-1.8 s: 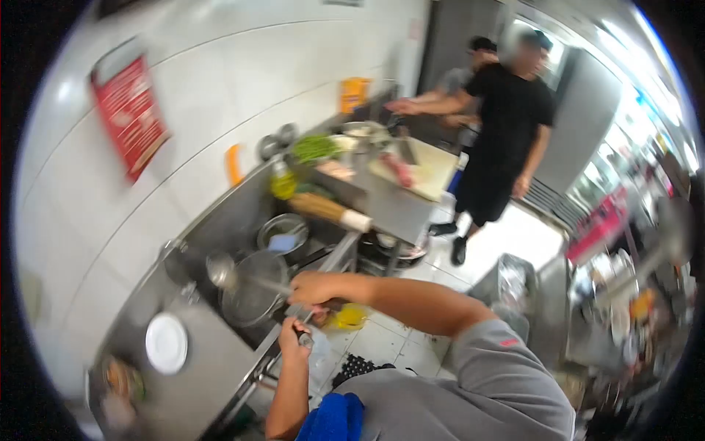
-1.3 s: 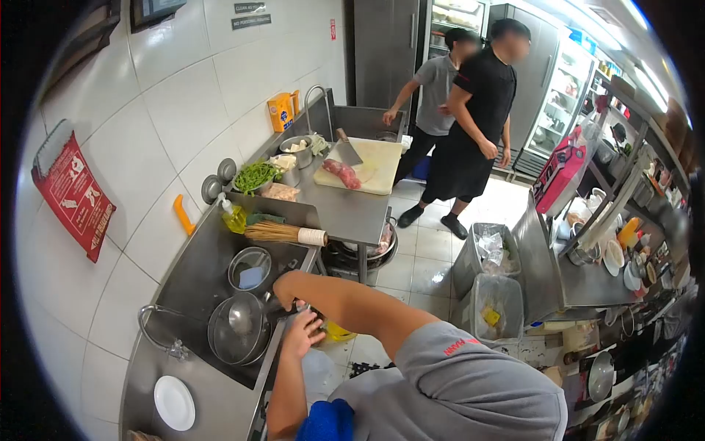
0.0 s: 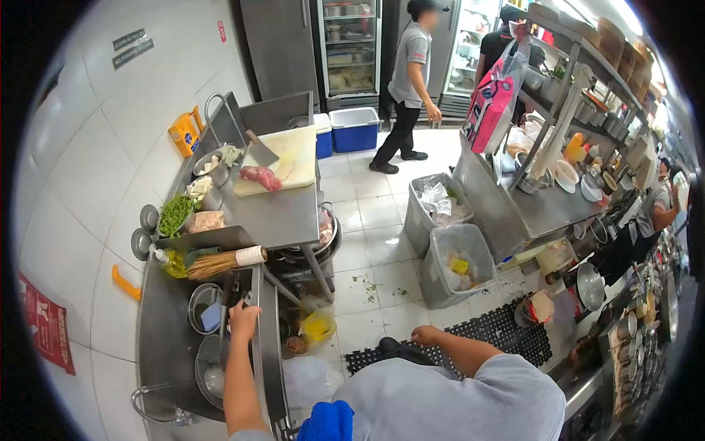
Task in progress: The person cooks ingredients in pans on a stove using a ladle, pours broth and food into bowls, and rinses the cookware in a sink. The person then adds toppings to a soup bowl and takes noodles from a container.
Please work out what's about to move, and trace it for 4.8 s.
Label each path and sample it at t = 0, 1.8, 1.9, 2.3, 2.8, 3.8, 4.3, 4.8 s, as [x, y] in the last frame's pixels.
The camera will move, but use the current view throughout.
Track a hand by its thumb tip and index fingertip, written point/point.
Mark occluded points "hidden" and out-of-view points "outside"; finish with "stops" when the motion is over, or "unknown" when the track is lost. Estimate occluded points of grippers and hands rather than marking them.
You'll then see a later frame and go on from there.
round metal strainer pan with dark handle: [214, 373] [226, 384] [226, 384] [226, 384] hidden hidden hidden hidden
long off-white cloth: hidden hidden hidden [555, 134] [555, 134] [555, 134] [555, 134] [533, 103]
left hand: [256, 312]/[255, 313] [194, 425]/[194, 420] [194, 422]/[193, 419] [181, 383]/[179, 384] [310, 288]/[309, 281] [487, 254]/[483, 256] [527, 166]/[516, 164] [536, 133]/[525, 128]
right hand: [412, 339]/[412, 340] [167, 394]/[168, 392] [184, 396]/[184, 391] [413, 298]/[413, 297] [514, 353]/[514, 356] [555, 352]/[555, 354] [576, 206]/[574, 206] [536, 178]/[532, 176]

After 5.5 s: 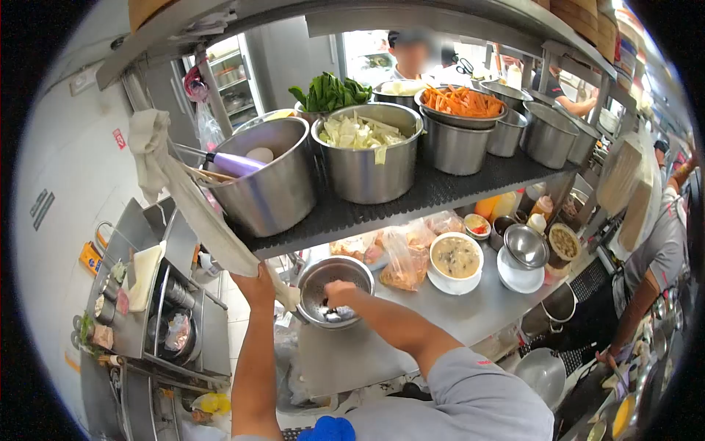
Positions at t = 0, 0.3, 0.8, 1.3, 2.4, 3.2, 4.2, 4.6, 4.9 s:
clump of dark topping pieces: [328, 302] [385, 285] [475, 252] [461, 267] stops
small white bowl of yellow and red garnish: [476, 226] [476, 226] [476, 226] [476, 226] [483, 228] hidden [469, 244] [425, 316] [422, 315]
long off-white cloth: [204, 220] [232, 213] [209, 253] [204, 256] [177, 262] [191, 255] [193, 257] [195, 251] [196, 247]
left hand: [260, 260]/[237, 254] [230, 279]/[214, 277] [248, 260]/[243, 258] [246, 263]/[240, 261] [239, 275]/[233, 279] [246, 268]/[242, 271] [242, 268]/[236, 266] [244, 263]/[235, 257] [248, 259]/[237, 256]
right hand: [334, 305]/[332, 296] [387, 270]/[383, 263] [482, 251]/[486, 245] [500, 235]/[503, 230] [479, 217]/[479, 215] [479, 221]/[478, 219] [483, 260]/[475, 251] [440, 326]/[438, 325] [430, 327]/[432, 323]

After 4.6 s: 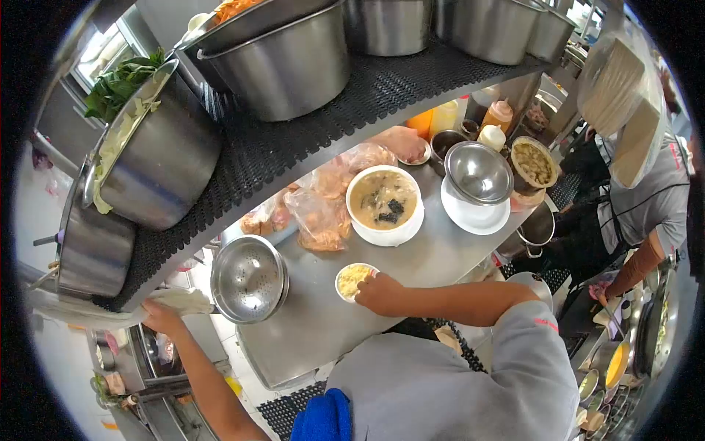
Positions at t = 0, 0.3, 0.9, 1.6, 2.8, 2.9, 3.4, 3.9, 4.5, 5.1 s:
long off-white cloth: [99, 315] [96, 315] [98, 316] [99, 315] [99, 267] [97, 287] [130, 357] [148, 319] [152, 234] [150, 250]
left hand: [143, 297]/[137, 292] [141, 296]/[136, 292] [143, 298]/[144, 298] [142, 298]/[143, 294] [154, 299]/[143, 286] [151, 323]/[139, 307] [240, 405]/[244, 389] [247, 392]/[254, 377] [233, 329]/[241, 322] [222, 342]/[235, 339]
right hand: [368, 302]/[367, 300] [356, 307]/[358, 298] [355, 321]/[356, 309] [354, 324]/[355, 313] outside outside outside outside [363, 440]/[367, 437] [370, 435]/[375, 436]

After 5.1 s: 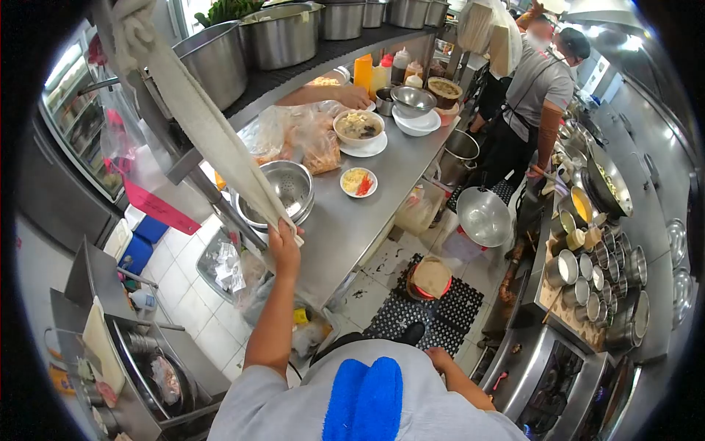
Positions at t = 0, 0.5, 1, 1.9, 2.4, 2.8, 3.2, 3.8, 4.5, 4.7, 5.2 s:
small white bowl of yellow and red garnish: [358, 182] [358, 182] [358, 182] [387, 146] [364, 106] stops
long off-white cloth: [215, 132] [207, 136] [167, 174] [183, 187] [171, 205] [171, 207] [231, 145] [219, 173] [204, 165] stops
left hand: [279, 222]/[288, 222] [279, 218]/[290, 220] [261, 226]/[265, 225] [270, 228]/[273, 229] [271, 247]/[278, 252] [272, 247]/[275, 251] [313, 193]/[309, 196] [301, 246]/[299, 235] [400, 292]/[427, 281] [367, 298]/[382, 296] [390, 308]/[390, 313]
right hand: [425, 356]/[429, 357] [422, 304]/[420, 308] [378, 184]/[379, 186] [398, 150]/[396, 153] [369, 110]/[365, 110] [371, 114]/[368, 116] [404, 218]/[397, 222] [412, 341]/[413, 334] [437, 422]/[436, 420] outside outside

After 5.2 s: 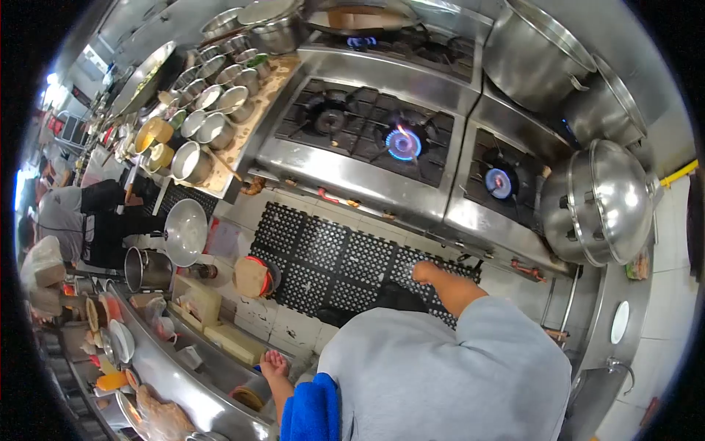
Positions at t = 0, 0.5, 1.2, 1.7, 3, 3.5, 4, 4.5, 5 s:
left hand: [260, 356]/[266, 353] [264, 352]/[268, 354] [259, 342]/[264, 345] [251, 324]/[255, 327] [235, 311]/[240, 314] [221, 337]/[229, 339] [210, 333]/[215, 338] [198, 316]/[193, 323] [198, 321]/[193, 326]
right hand: [414, 276]/[419, 282] [335, 225]/[333, 224] [348, 203]/[351, 209] [359, 206]/[361, 210] [297, 234]/[303, 239] [215, 258]/[221, 260] [204, 295]/[209, 295] [187, 294]/[191, 288] [183, 292]/[190, 289]

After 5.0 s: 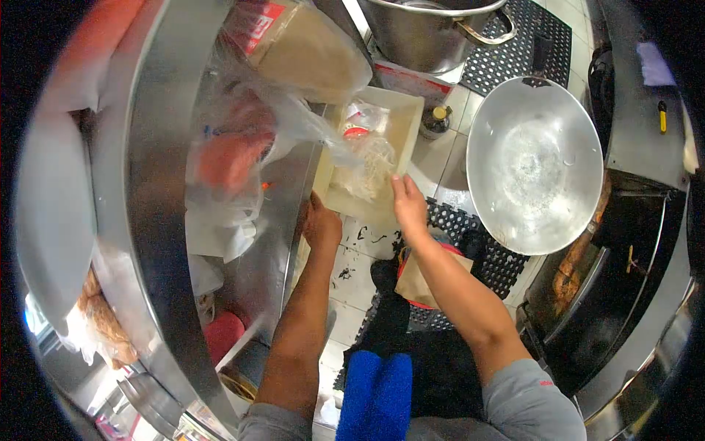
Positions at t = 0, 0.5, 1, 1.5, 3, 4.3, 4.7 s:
cream plastic container of noodles: [367, 154] [339, 164] [324, 190] stops
left hand: [328, 211]/[308, 192] [328, 213]/[311, 193] [409, 361]/[406, 349] outside/[297, 430] outside outside outside
right hand: [395, 175]/[405, 176] [370, 218]/[370, 218] [467, 322]/[459, 318] [508, 353]/[496, 341] outside [411, 430]/[413, 429] [439, 408]/[441, 409]

